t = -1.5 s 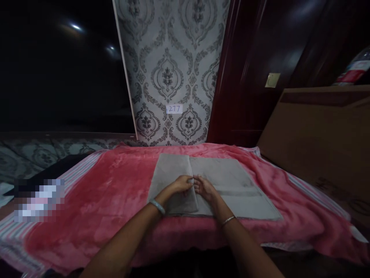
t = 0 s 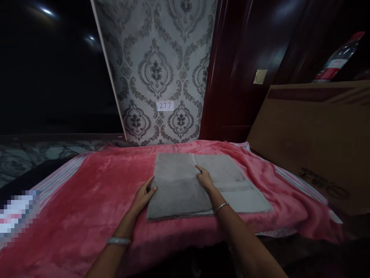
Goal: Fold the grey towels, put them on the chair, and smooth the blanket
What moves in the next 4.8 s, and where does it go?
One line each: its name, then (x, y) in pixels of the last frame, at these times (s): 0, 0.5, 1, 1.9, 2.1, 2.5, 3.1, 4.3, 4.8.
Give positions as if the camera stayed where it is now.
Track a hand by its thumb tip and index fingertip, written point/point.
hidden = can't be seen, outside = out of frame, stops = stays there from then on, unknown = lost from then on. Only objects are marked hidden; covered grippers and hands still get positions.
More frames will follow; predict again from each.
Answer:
grey towel: (199, 185) (201, 184) (199, 189) (175, 186) (163, 193) (165, 195) (175, 193) (165, 189) (159, 190)
left hand: (157, 186)/(154, 176) (158, 189)/(154, 177) (157, 191)/(154, 178) (136, 189)/(138, 175) (110, 199)/(113, 190) (110, 201)/(115, 192) (136, 172)/(133, 165) (169, 181)/(167, 171) (168, 182)/(169, 173)
right hand: (198, 175)/(194, 165) (197, 169)/(194, 163) (178, 161)/(175, 155) (168, 144)/(167, 138) (150, 159)/(149, 152) (152, 167)/(152, 161) (146, 173)/(150, 166) (212, 184)/(213, 177) (202, 175)/(200, 172)

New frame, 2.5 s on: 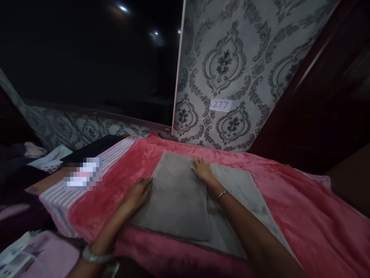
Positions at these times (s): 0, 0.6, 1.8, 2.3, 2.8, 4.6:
grey towel: (199, 201) (210, 202) (202, 196) (199, 196) (187, 190) (184, 189)
left hand: (151, 188)/(155, 180) (174, 165)/(172, 157) (209, 189)/(208, 176) (208, 190)/(209, 179) (181, 159)/(186, 166) (169, 179)/(172, 168)
right hand: (191, 166)/(192, 159) (184, 171)/(189, 163) (268, 216)/(267, 205) (268, 205)/(261, 197) (181, 185)/(177, 170) (187, 214)/(189, 193)

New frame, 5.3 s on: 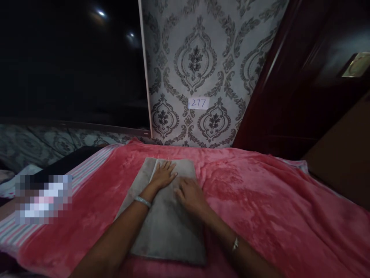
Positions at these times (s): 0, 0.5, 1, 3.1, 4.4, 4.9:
grey towel: (168, 205) (168, 202) (173, 198) (200, 216) (197, 216) (195, 208)
left hand: (175, 174)/(175, 164) (169, 168)/(167, 160) (171, 165)/(168, 163) (158, 193)/(162, 195) (167, 174)/(162, 176) unknown
right hand: (174, 190)/(173, 178) (180, 173)/(183, 165) (186, 170)/(193, 159) (251, 223)/(249, 206) (230, 189)/(228, 193) (231, 187)/(232, 187)

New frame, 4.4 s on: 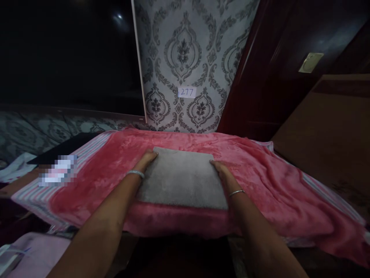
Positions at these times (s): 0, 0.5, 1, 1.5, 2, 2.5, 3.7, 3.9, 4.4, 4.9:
right hand: (209, 161)/(208, 164) (211, 160)/(212, 161) (210, 161)/(213, 160) (178, 170)/(180, 161) (199, 174)/(204, 166) (192, 159)/(196, 151) (184, 183)/(186, 170) (180, 192)/(184, 178) (211, 200)/(215, 187) (217, 206)/(220, 192)

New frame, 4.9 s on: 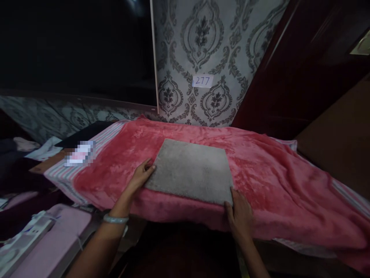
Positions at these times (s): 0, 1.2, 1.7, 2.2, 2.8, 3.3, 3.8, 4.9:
grey towel: (192, 169) (190, 170) (190, 170) (190, 168) (202, 178) (207, 177) (206, 173) (245, 152)
left hand: (156, 166)/(153, 159) (160, 159)/(154, 153) (162, 156)/(155, 150) (164, 157)/(165, 151) (176, 172)/(167, 156) (177, 173)/(165, 160) (175, 173)/(165, 158) (225, 130)/(226, 131)
right hand: (227, 202)/(230, 188) (226, 188)/(228, 177) (226, 188)/(227, 179) (225, 186)/(226, 177) (249, 178)/(245, 169) (199, 213)/(189, 188) (198, 196)/(184, 175) (256, 186)/(255, 184)

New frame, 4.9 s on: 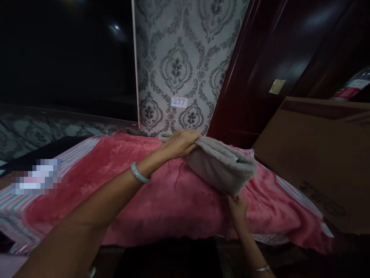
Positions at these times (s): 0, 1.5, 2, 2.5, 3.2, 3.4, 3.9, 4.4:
grey towel: (214, 161) (168, 167) (171, 179) (172, 183) stops
right hand: (227, 190)/(226, 188) (198, 158)/(199, 158) unknown

